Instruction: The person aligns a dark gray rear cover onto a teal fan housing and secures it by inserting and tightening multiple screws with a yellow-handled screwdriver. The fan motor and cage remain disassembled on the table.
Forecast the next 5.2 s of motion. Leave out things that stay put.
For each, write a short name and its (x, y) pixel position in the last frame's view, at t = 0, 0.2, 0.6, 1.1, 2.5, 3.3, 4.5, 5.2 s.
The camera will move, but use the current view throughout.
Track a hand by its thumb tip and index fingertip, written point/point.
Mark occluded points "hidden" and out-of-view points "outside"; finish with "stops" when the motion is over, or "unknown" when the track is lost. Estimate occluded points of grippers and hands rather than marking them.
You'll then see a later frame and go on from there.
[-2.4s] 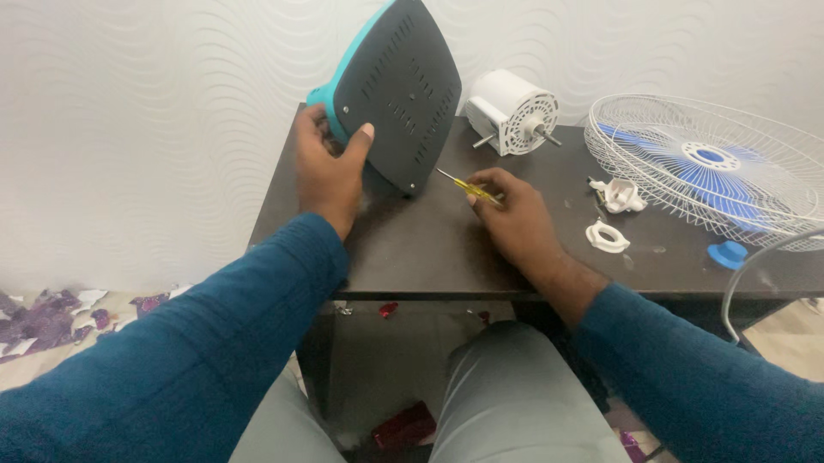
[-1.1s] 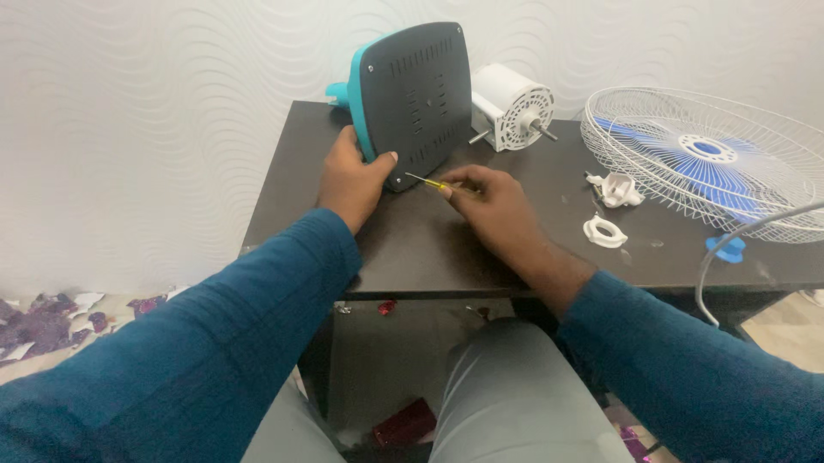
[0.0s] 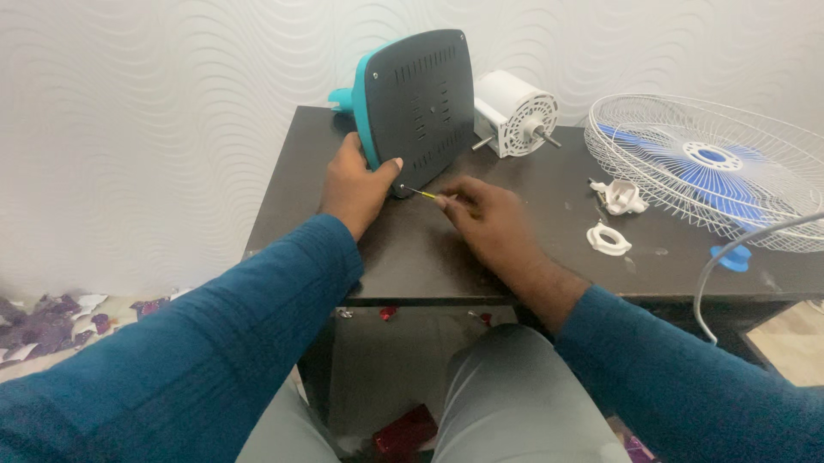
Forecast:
teal fan base with dark gray cover: (415, 111) (414, 111) (412, 112) (412, 111) (412, 110) (413, 113) (386, 92) (411, 95)
yellow-handled screwdriver: (435, 197) (442, 200) (436, 200) (440, 201) (440, 201) (430, 198) (498, 205) (498, 205)
small silver screw: (402, 186) (402, 186) (402, 188) (400, 188) (403, 189) (401, 191) hidden (361, 32)
left hand: (396, 159)/(377, 149) (397, 161)/(376, 150) (399, 163)/(376, 153) (399, 162)/(372, 153) (402, 159)/(376, 143) (400, 160)/(376, 140) (339, 116)/(317, 114) (395, 110)/(364, 88)
right hand: (442, 205)/(446, 196) (441, 206)/(450, 195) (443, 201)/(452, 203) (439, 208)/(449, 199) (436, 207)/(449, 201) (433, 200)/(447, 209) (504, 210)/(517, 206) (503, 211)/(511, 204)

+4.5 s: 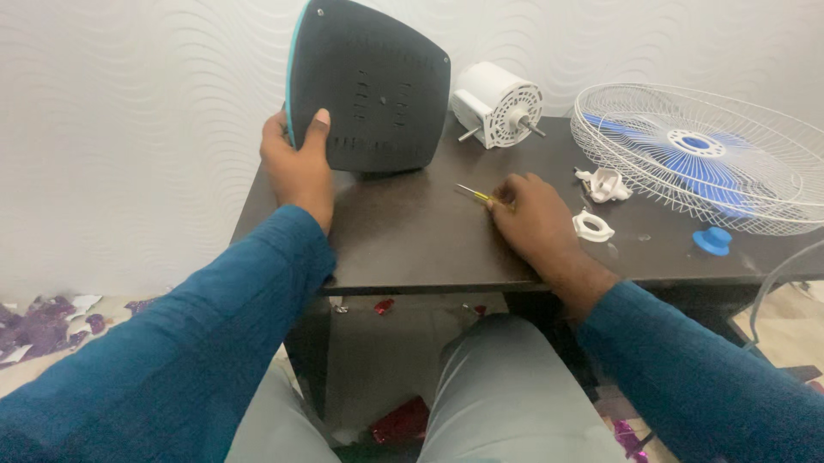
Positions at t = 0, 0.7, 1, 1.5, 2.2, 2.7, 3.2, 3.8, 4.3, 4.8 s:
teal fan base with dark gray cover: (368, 87) (394, 90) (385, 88) (386, 89) (387, 89) stops
small silver screw: hidden hidden hidden hidden hidden hidden hidden (474, 168) (392, 192) (392, 192)
left hand: (321, 112)/(299, 111) (378, 105)/(346, 84) (381, 138)/(366, 126) (383, 138)/(366, 129) (383, 136)/(367, 131) (383, 137)/(366, 131) (384, 138)/(367, 133) (383, 139)/(367, 133) (386, 145)/(368, 137) (392, 148)/(372, 135)
right hand: (491, 203)/(503, 199) (489, 205)/(498, 198) (489, 203)/(497, 198) (579, 188)/(587, 182) (585, 196)/(602, 192) (586, 193)/(597, 186) (577, 200)/(590, 189) (479, 172)/(483, 169) (396, 191)/(400, 187) (398, 192)/(404, 189)

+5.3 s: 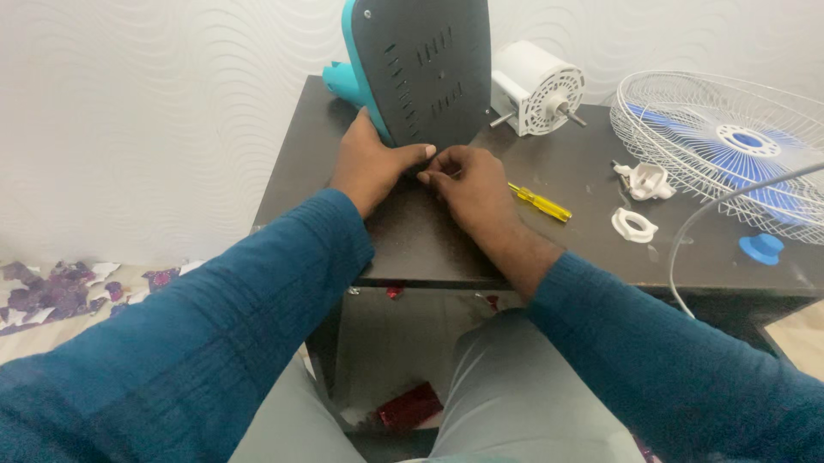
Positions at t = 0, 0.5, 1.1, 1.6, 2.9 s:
yellow-handled screwdriver: (533, 199) (533, 199) (533, 199) (517, 180) (477, 184)
right hand: (425, 176)/(435, 175) (427, 176)/(435, 172) (456, 183)/(462, 165) (510, 180)/(524, 178) (465, 193)/(467, 176)

